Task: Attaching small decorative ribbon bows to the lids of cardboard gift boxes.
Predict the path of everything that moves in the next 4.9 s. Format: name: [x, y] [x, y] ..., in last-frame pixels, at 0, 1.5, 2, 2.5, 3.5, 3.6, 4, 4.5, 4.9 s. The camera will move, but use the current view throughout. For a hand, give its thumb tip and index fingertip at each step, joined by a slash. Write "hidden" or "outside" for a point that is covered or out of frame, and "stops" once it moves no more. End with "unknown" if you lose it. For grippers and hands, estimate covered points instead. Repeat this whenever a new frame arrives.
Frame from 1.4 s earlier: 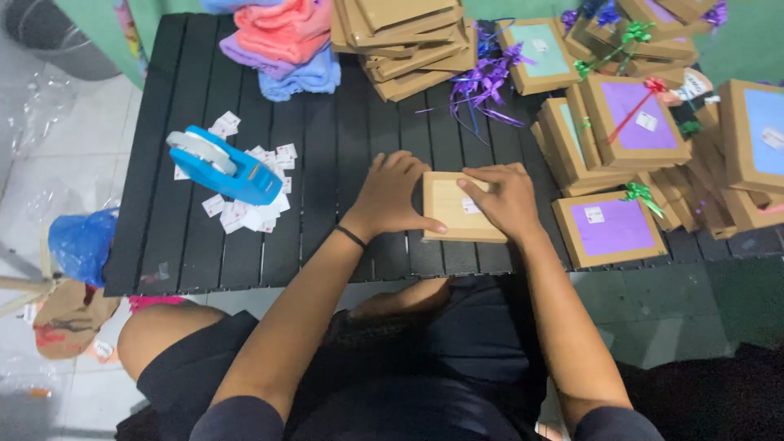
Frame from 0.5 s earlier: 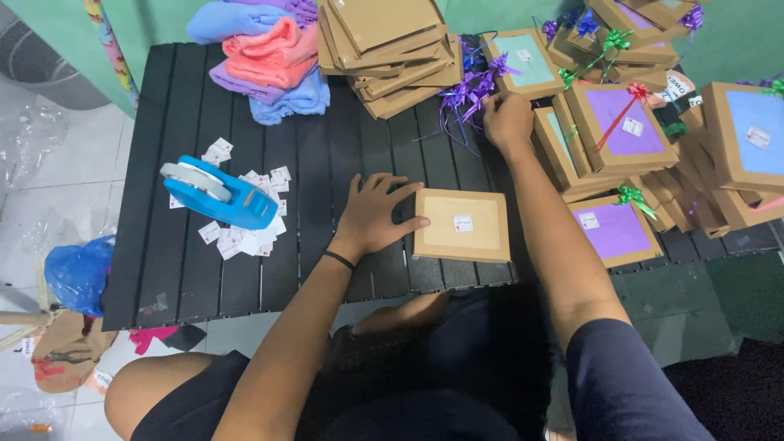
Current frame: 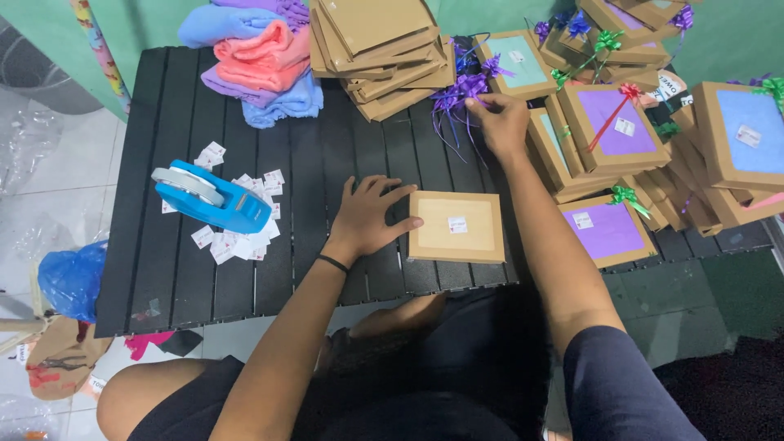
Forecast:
purple ribbon bow: [472, 87] [431, 140] [416, 180] [433, 205] [438, 207] [436, 207] [427, 201] stops
left hand: [422, 220]/[415, 190] [437, 145]/[442, 144] [434, 186]/[431, 159] [428, 205]/[436, 195] [432, 212]/[446, 202] [429, 211]/[443, 202] [433, 210]/[435, 197] [430, 206]/[422, 190] [424, 207]/[421, 194]
right hand: [468, 99]/[476, 97] [470, 157]/[432, 163] [461, 192]/[452, 190] [479, 194]/[472, 193] [488, 193]/[480, 192] [487, 194]/[481, 192] [478, 204]/[476, 196] [468, 222]/[467, 213] [443, 242]/[440, 236]

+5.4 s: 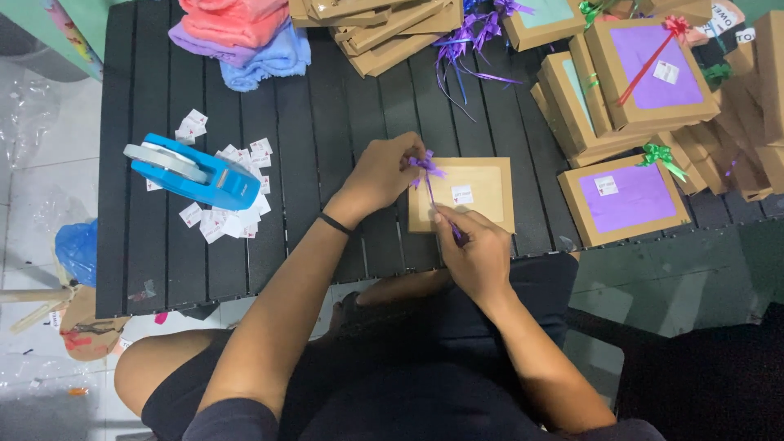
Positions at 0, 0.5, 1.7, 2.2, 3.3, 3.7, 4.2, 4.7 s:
right hand: [434, 212]/[431, 205] [433, 210]/[431, 204] [428, 235]/[430, 231] [409, 251]/[419, 246] [423, 170]/[423, 164] [434, 163]/[423, 161] [427, 169]/[421, 160] [428, 168]/[424, 160]

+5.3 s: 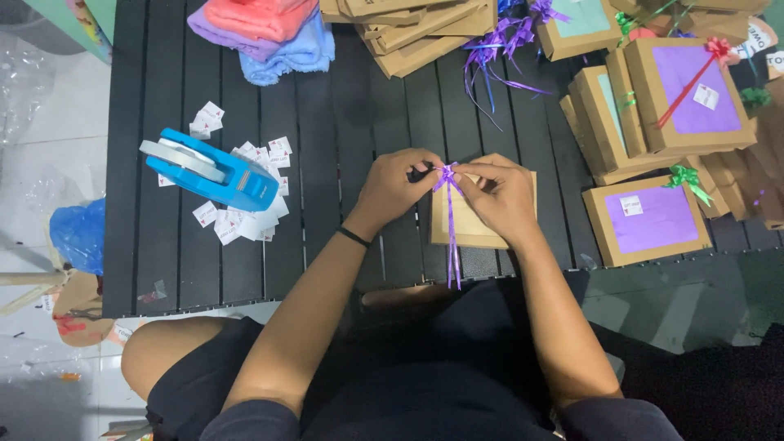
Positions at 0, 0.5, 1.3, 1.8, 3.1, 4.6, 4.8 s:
cardboard gift box with cream window: [484, 208] [484, 208] [484, 208] [484, 208] [431, 199] stops
purple ribbon bow: [446, 174] [450, 177] [455, 177] [455, 176] [403, 170] [427, 169] [428, 168]
left hand: [441, 171]/[444, 166] [441, 175]/[444, 168] [446, 174]/[448, 161] [447, 171]/[448, 157] [393, 168]/[397, 146] [416, 171]/[420, 155] [416, 169]/[419, 152]
right hand: [458, 175]/[453, 167] [467, 172]/[468, 160] [470, 176]/[465, 161] [474, 175]/[468, 160] [463, 226]/[469, 168] [463, 222]/[467, 171] [465, 177]/[465, 162]

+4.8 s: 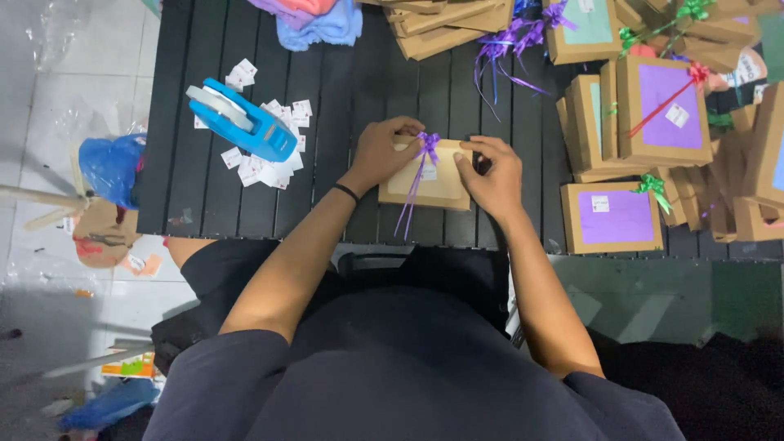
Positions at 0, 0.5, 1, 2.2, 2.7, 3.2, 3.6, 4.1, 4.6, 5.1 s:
right hand: [459, 155]/[461, 143] [439, 143]/[437, 131] [435, 139]/[432, 126] [438, 139]/[433, 137] [436, 143]/[431, 144] [434, 142]/[430, 141] [432, 138]/[431, 138] [437, 134]/[437, 135] [437, 136]/[437, 136] [434, 136]/[433, 129]

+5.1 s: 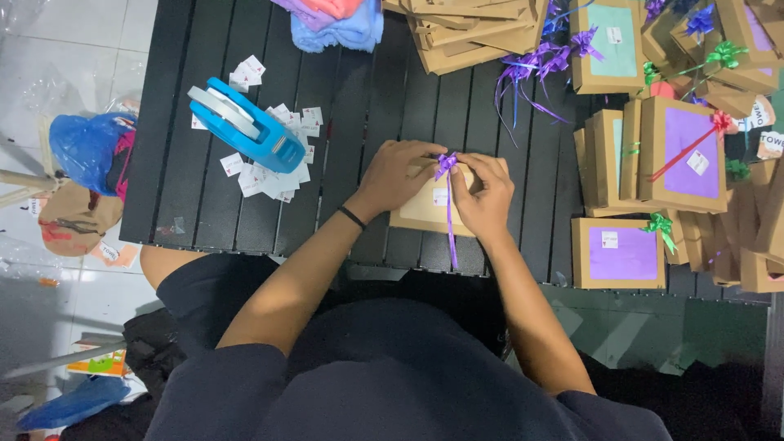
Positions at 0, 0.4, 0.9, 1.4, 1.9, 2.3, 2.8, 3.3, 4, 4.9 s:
left hand: [439, 166]/[446, 152] [441, 168]/[446, 159] [438, 168]/[445, 160] [440, 169]/[445, 160] [440, 171]/[446, 161] [438, 171]/[445, 161] [440, 176]/[450, 161] stops
right hand: [454, 164]/[454, 157] [452, 168]/[456, 158] [463, 169]/[454, 163] [464, 167]/[461, 160] [456, 195]/[469, 184] [455, 194]/[457, 190] [460, 195]/[456, 188] [459, 195]/[452, 192] [453, 187]/[458, 180] [459, 185]/[452, 177]

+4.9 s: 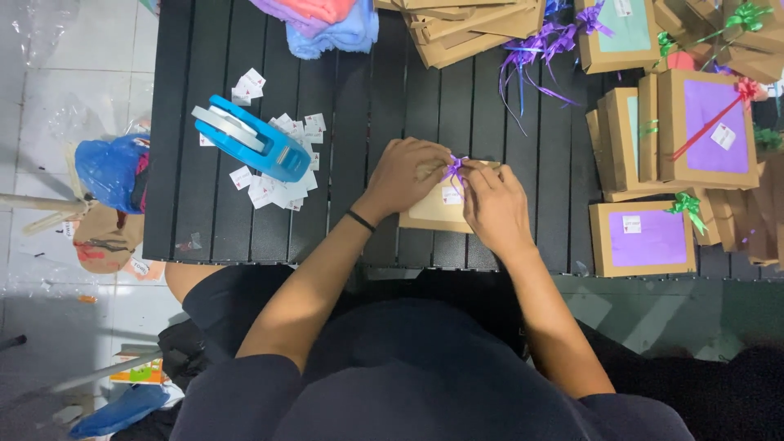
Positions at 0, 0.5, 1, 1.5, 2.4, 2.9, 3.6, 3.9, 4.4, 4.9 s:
left hand: [448, 169]/[454, 164] [447, 169]/[453, 164] [450, 173]/[453, 166] [448, 173]/[453, 164] [447, 171]/[452, 162] [563, 283]/[599, 249] [460, 192]/[487, 163] [591, 315]/[637, 258] [591, 425]/[642, 347] [451, 183]/[452, 160]

